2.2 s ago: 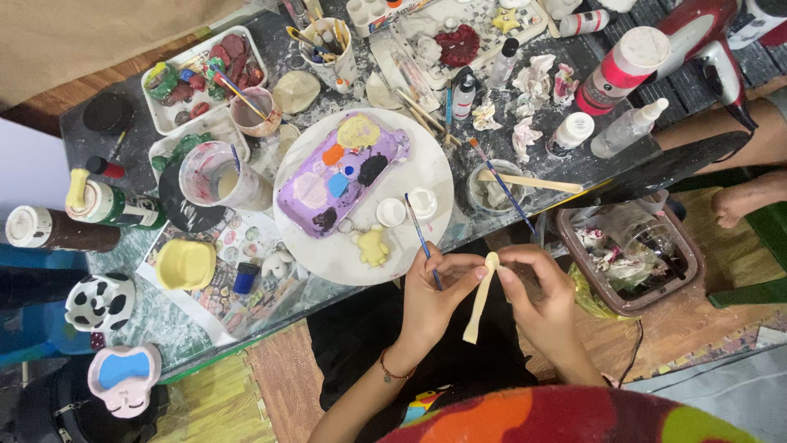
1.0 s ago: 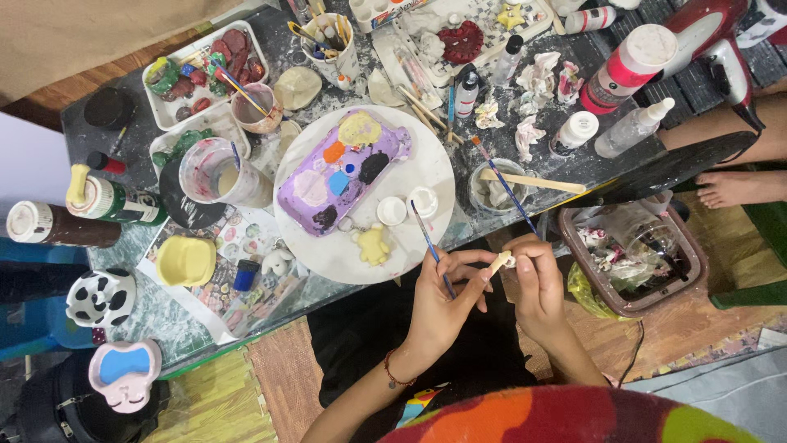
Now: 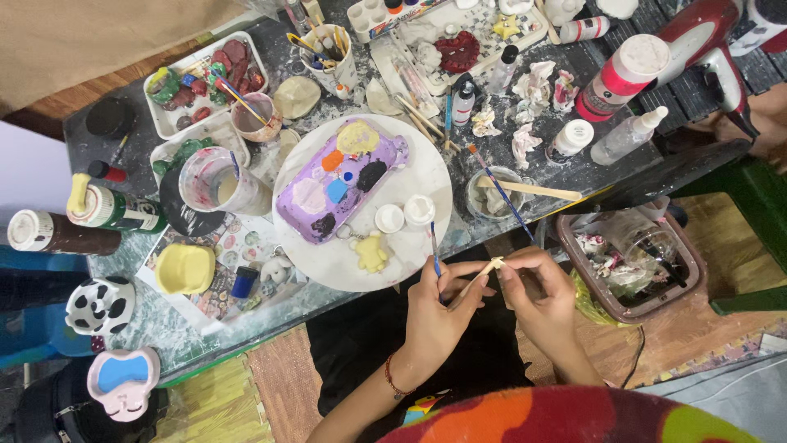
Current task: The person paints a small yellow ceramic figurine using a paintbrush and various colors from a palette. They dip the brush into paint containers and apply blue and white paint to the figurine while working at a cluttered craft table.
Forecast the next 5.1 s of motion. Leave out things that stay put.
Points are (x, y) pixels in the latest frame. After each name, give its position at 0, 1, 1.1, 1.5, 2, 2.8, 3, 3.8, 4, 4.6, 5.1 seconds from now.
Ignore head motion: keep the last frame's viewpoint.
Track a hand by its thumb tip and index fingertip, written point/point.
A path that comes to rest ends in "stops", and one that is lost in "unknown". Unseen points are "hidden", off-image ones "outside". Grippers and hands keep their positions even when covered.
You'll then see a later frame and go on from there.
flat wooden craft stick: (473, 282) (468, 280) (467, 280) (473, 280) (455, 282) (457, 282) (458, 282) (524, 280) (528, 281) (521, 284) (554, 258)
thin blue paintbrush: (437, 258) (442, 259) (441, 258) (450, 256) (455, 268) (465, 268) (470, 268) (535, 258) (529, 248) (468, 246) (382, 235)
small white paint bottle: (419, 210) (419, 210) (419, 210) (419, 210) (419, 210) (419, 210) (419, 210) (419, 210) (419, 210) (419, 210) (419, 228)
pale yellow dried paint scrap: (498, 262) (497, 257) (497, 259) (512, 257) (502, 269) (518, 276) (526, 280) hidden hidden hidden hidden
left hand: (482, 278)/(456, 279) (477, 275)/(457, 275) (479, 276)/(459, 271) (483, 282)/(455, 281) (481, 280)/(469, 278) (487, 284)/(473, 282) (490, 284)/(479, 280) (551, 287)/(526, 282) (555, 285)/(535, 271) (519, 277)/(482, 277) (440, 246)/(400, 214)
right hand: (503, 272)/(506, 267) (504, 264)/(505, 258) (507, 264)/(506, 258) (520, 268)/(514, 250) (517, 274)/(514, 263) (521, 276)/(522, 267) (535, 279)/(535, 273) (663, 261)/(672, 237) (588, 276)/(605, 254) (507, 304)/(510, 301) (571, 272)/(562, 247)

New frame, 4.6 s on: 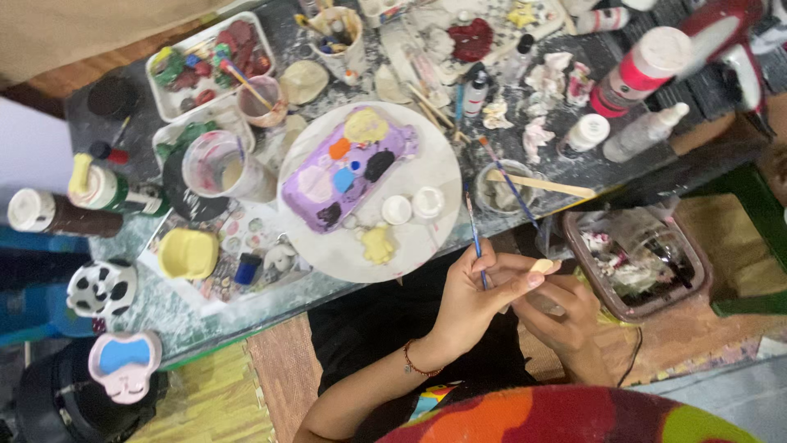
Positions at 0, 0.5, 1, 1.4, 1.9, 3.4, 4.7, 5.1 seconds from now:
flat wooden craft stick: (529, 281) (565, 255) (529, 278) (485, 277) (501, 272) (399, 186) (383, 183) (385, 177)
thin blue paintbrush: (476, 241) (388, 228) (405, 219) (411, 224) (407, 224) (291, 289) (294, 279) (296, 278)
small white paint bottle: (428, 203) (426, 221) (436, 229) (445, 233) (445, 232) (335, 260) stops
left hand: (529, 274)/(489, 272) (447, 240)/(407, 206) (447, 238)/(425, 207) (456, 243)/(430, 212) (454, 241)/(428, 214) (345, 271)/(312, 260) (345, 273)/(312, 252) (346, 272)/(316, 250)
right hand: (513, 300)/(516, 298) (583, 270)/(574, 245) (540, 293)/(539, 282) (469, 286)/(481, 270) (490, 272)/(498, 264) (412, 199)/(409, 183) (407, 194)/(392, 177) (409, 188)/(398, 176)

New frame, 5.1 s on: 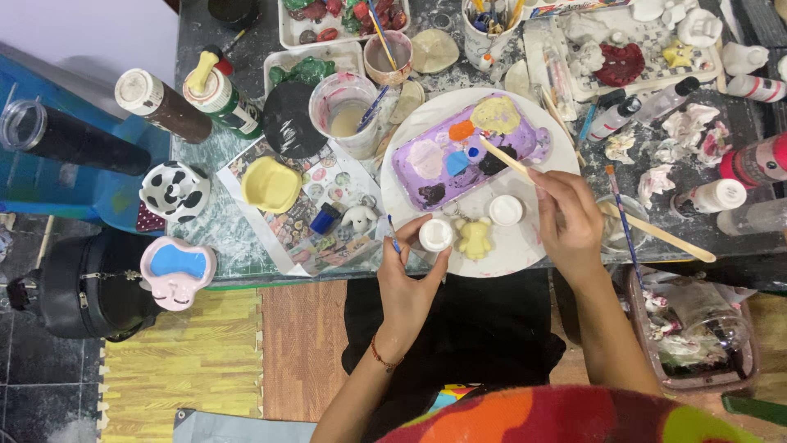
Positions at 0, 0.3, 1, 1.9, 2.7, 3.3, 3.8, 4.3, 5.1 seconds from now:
flat wooden craft stick: (519, 169) (517, 163) (510, 176) (509, 175) (550, 212) (509, 299) (481, 285) (542, 272) (515, 279)
thin blue paintbrush: (395, 241) (394, 241) (391, 240) (393, 243) (396, 252) (407, 257) (410, 258) (402, 252) (404, 250)
small white paint bottle: (434, 236) (433, 236) (430, 234) (431, 235) (436, 242) (446, 247) (447, 247) (441, 242) (440, 240)
left hand: (447, 251)/(423, 220) (446, 251)/(421, 219) (443, 248)/(419, 218) (445, 249)/(419, 220) (443, 257)/(422, 228) (450, 257)/(422, 255) (451, 258)/(430, 244) (445, 256)/(425, 233) (447, 255)/(420, 228)
right hand: (538, 187)/(537, 172) (541, 186)/(537, 169) (534, 195)/(523, 177) (530, 194)/(521, 175) (575, 217)/(563, 216) (501, 302)/(517, 300) (467, 286)/(480, 277) (566, 268)/(565, 274) (518, 287)/(533, 275)

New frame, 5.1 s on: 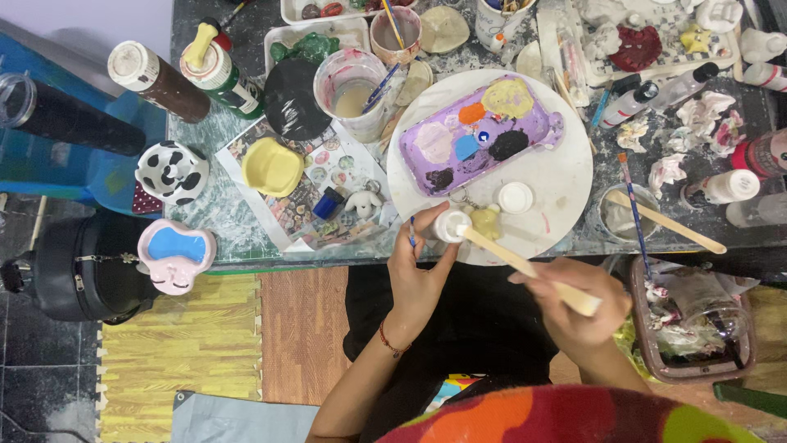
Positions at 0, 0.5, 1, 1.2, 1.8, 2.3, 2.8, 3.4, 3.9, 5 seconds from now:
flat wooden craft stick: (529, 269) (497, 256) (545, 257) (568, 244) (543, 170) (533, 162) stops
right hand: (531, 278)/(548, 266) (480, 272)/(504, 254) (573, 262)/(580, 257) (585, 254)/(606, 249) (550, 183)/(557, 174) (549, 180)/(548, 168) stops

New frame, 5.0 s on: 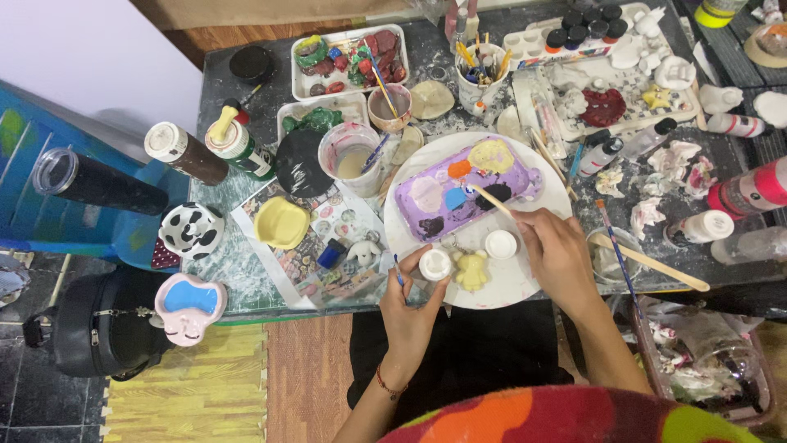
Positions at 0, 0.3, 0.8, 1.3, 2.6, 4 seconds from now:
flat wooden craft stick: (505, 209) (506, 208) (504, 208) (504, 208) (545, 248) (580, 280)
thin blue paintbrush: (400, 276) (399, 274) (399, 275) (399, 275) (399, 291) (447, 284)
small white paint bottle: (434, 266) (434, 265) (434, 265) (433, 264) (439, 273) (488, 309)
round white bottle cap: (500, 244) (500, 244) (500, 244) (500, 244) (500, 244) (512, 297)
left hand: (447, 280)/(424, 251) (446, 279)/(425, 252) (446, 279)/(424, 250) (446, 280)/(424, 251) (453, 289)/(422, 290) (478, 307)/(461, 305)
right hand: (521, 227)/(519, 217) (519, 226)/(519, 216) (519, 227)/(518, 217) (519, 229)/(515, 218) (543, 250)/(543, 243) (529, 310)/(560, 291)

